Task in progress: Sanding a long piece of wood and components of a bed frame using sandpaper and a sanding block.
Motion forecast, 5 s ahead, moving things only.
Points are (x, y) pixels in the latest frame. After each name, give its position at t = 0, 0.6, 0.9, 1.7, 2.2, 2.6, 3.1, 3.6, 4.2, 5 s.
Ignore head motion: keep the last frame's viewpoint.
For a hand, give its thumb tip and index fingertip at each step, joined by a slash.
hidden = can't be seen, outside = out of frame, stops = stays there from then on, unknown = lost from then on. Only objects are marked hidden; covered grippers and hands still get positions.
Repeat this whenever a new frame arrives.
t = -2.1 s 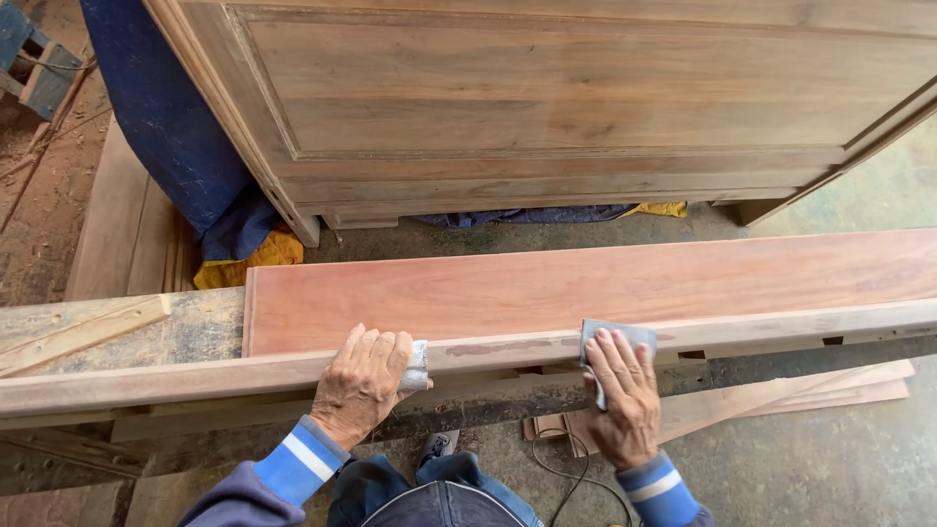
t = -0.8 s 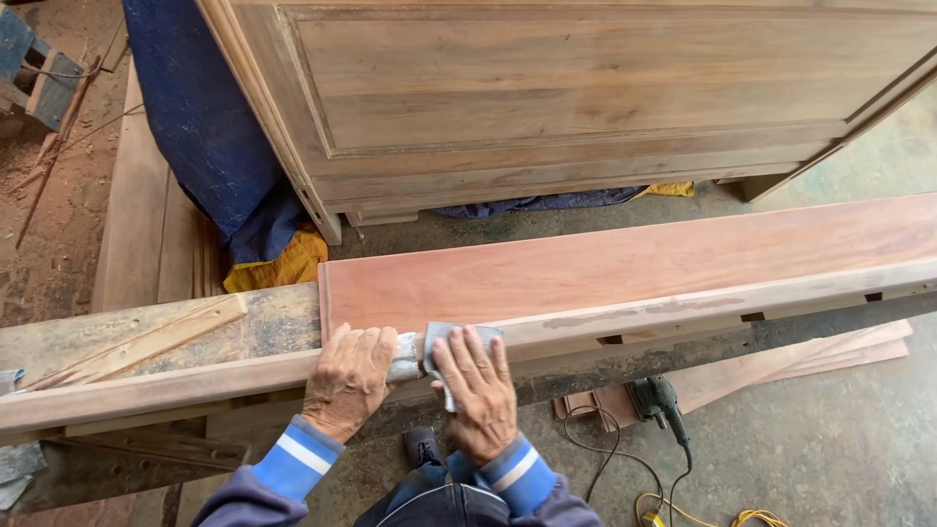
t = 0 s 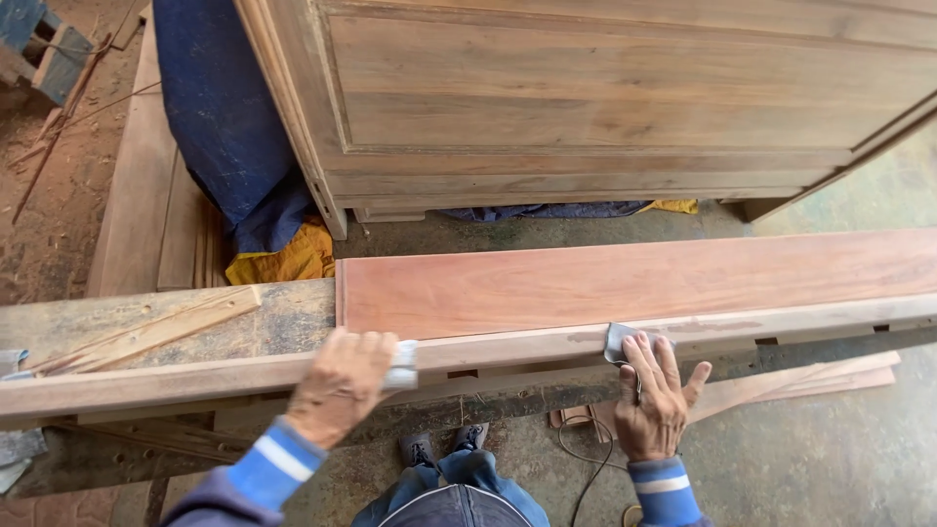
flat grey sandpaper sheet: (627, 346) (553, 348) (478, 361) (492, 351) (439, 364) (415, 368) (376, 368) (424, 364) (661, 335) (910, 307)
rolled whitish sandpaper pad: (401, 365) (328, 372) (329, 373) (330, 369) (215, 383) (216, 383) (217, 384) (210, 389) (536, 347) (737, 332)
left hand: (383, 356)/(374, 347) (350, 387)/(313, 343) (346, 390)/(312, 343) (321, 367)/(310, 341) (243, 391)/(193, 349) (239, 385)/(197, 353) (248, 398)/(195, 356) (240, 418)/(194, 358) (543, 354)/(522, 317) (713, 328)/(728, 301)
right hand: (618, 364)/(620, 341) (539, 368)/(546, 339) (504, 382)/(473, 354) (483, 370)/(478, 345) (437, 394)/(429, 357) (422, 393)/(401, 365) (403, 392)/(363, 362) (447, 394)/(416, 358) (662, 355)/(665, 327) (893, 320)/(896, 305)

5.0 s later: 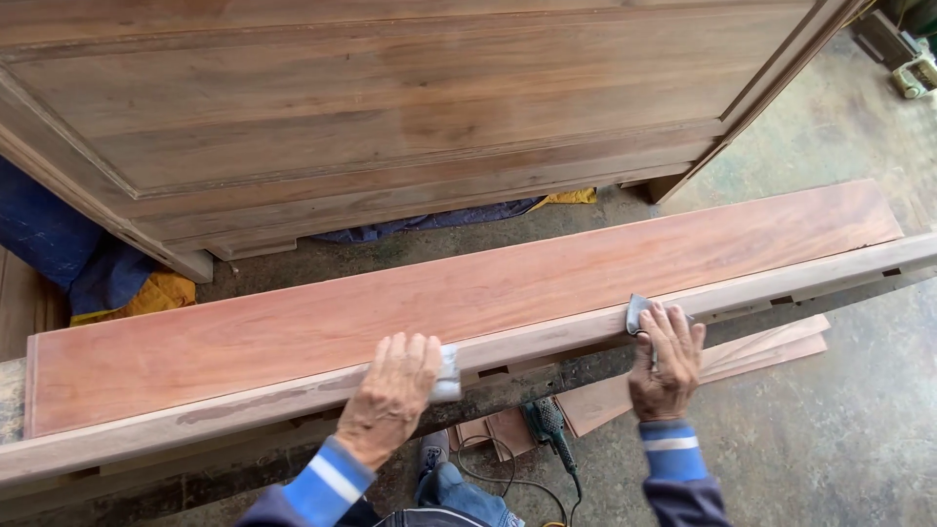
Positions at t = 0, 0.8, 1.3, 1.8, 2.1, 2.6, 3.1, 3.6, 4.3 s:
flat grey sandpaper sheet: (644, 318) (643, 314) (491, 332) (362, 347) outside outside outside outside outside
rolled whitish sandpaper pad: (445, 373) (495, 361) (97, 432) outside outside outside outside outside outside
left hand: (424, 371)/(426, 338) (463, 373)/(469, 327) (123, 439)/(91, 423) outside outside outside outside outside outside

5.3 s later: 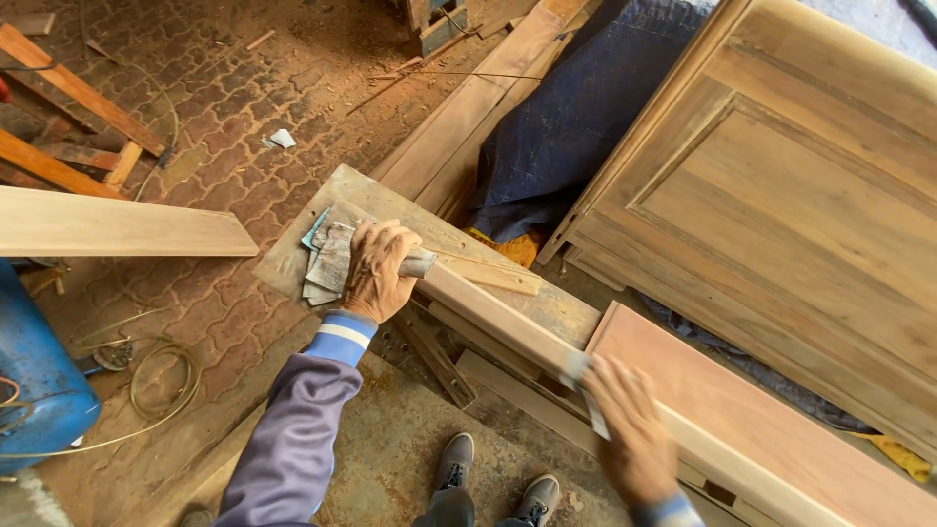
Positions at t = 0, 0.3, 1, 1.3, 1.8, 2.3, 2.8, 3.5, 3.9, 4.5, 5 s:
flat grey sandpaper sheet: (584, 376) (636, 407) outside outside outside (733, 462) (507, 318) (519, 327) (526, 332) (528, 346) (381, 242)
rolled whitish sandpaper pad: (416, 263) (419, 262) (756, 488) (799, 516) outside (519, 326) (375, 212) (371, 216) (373, 216) (359, 226) (357, 235)
left hand: (418, 263)/(416, 238) (420, 261)/(421, 241) (746, 495)/(757, 436) (773, 494)/(789, 479) outside (521, 342)/(506, 306) (374, 220)/(380, 229) (368, 221)/(373, 225) (371, 222)/(380, 237) (362, 228)/(380, 221) (356, 235)/(376, 227)
right hand: (608, 405)/(588, 373) (642, 443)/(638, 400) outside outside outside/(936, 518) (720, 465)/(726, 445) (523, 341)/(505, 305) (609, 411)/(588, 367) (543, 358)/(518, 318) (548, 370)/(524, 342) (397, 260)/(388, 238)

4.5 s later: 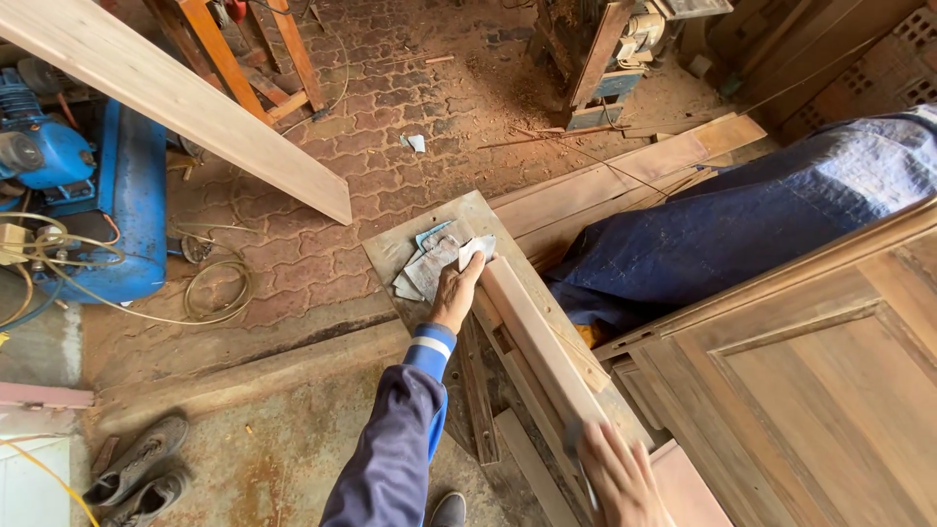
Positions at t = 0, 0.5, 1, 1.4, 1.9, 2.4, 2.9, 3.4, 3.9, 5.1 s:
flat grey sandpaper sheet: (577, 438) (494, 274) (492, 276) (583, 420) (561, 391) (636, 523) outside outside outside outside
rolled whitish sandpaper pad: (476, 250) (472, 258) (471, 257) (485, 249) (509, 243) (512, 243) (606, 436) outside outside outside
left hand: (479, 254)/(493, 255) (473, 257)/(490, 258) (472, 257)/(492, 263) (486, 252)/(491, 254) (506, 245)/(504, 258) (511, 244)/(506, 255) (606, 446)/(606, 437) outside outside outside
right hand: (587, 473)/(576, 432) (500, 297)/(502, 274) (500, 299)/(496, 276) (591, 437)/(575, 391) (560, 405)/(553, 368) outside/(635, 500) outside outside outside outside

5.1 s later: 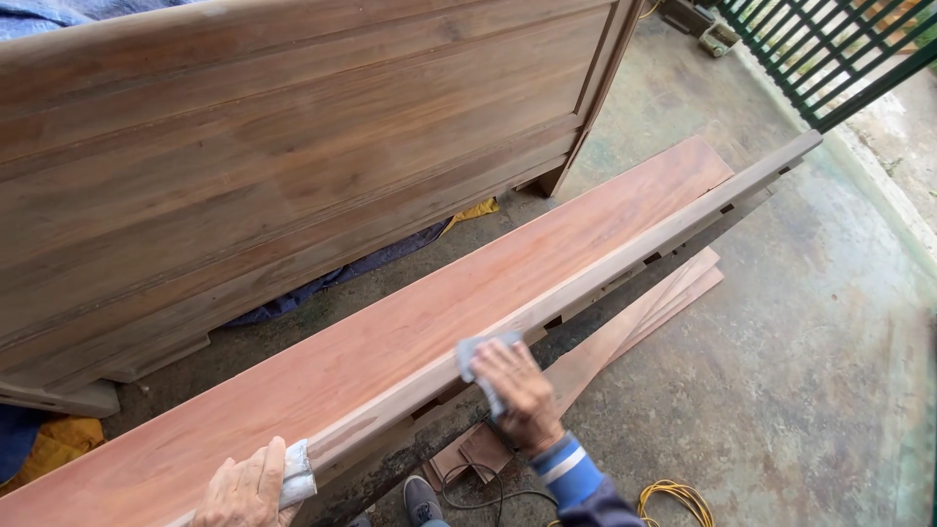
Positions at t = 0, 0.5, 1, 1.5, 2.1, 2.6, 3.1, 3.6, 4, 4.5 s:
flat grey sandpaper sheet: (483, 359) (458, 370) (583, 283) (333, 443) (264, 487) outside (441, 368) (531, 343) (516, 335) (554, 312)
rolled whitish sandpaper pad: (297, 473) (283, 468) (470, 374) outside outside outside (252, 503) (336, 446) (393, 401) (366, 408)
left hand: (301, 488)/(278, 432) (284, 472)/(267, 440) (440, 380)/(432, 352) outside outside outside outside/(218, 474) (345, 467)/(322, 416) (398, 417)/(375, 375) (390, 415)/(367, 377)
right hand: (498, 359)/(490, 342) (475, 378)/(466, 360) (582, 292)/(577, 286) (361, 462)/(323, 456) (307, 510)/(253, 506) outside (432, 407)/(424, 375) (507, 357)/(511, 341) (509, 357)/(505, 332) (557, 323)/(546, 311)

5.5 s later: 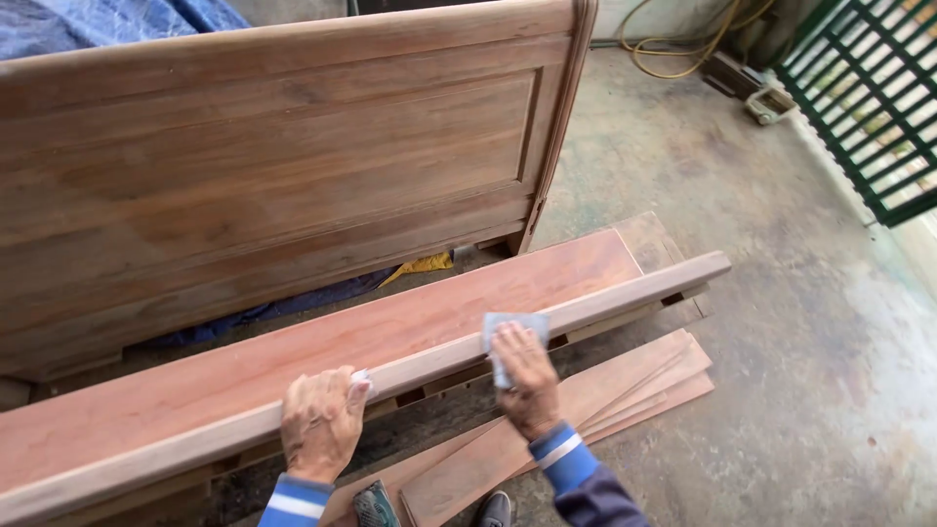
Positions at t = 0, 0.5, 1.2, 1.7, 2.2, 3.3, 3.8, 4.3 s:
flat grey sandpaper sheet: (514, 335) (622, 299) (496, 360) (543, 333) (721, 267) (637, 309) (592, 317) (550, 339)
rolled whitish sandpaper pad: (360, 381) (401, 381) (401, 382) (427, 376) (463, 357) (527, 336) (378, 403) (373, 402)
left hand: (360, 378)/(346, 374) (396, 375)/(385, 370) (395, 378)/(386, 377) (427, 367)/(415, 363) (458, 342)/(450, 354) (515, 327)/(510, 343) (357, 391)/(354, 402) (353, 390)/(349, 398)
right hand: (501, 364)/(490, 336) (596, 324)/(590, 302) (512, 373)/(501, 354) (541, 356)/(531, 335) (695, 288)/(690, 272) (644, 333)/(632, 313) (597, 346)/(579, 327) (553, 370)/(527, 359)

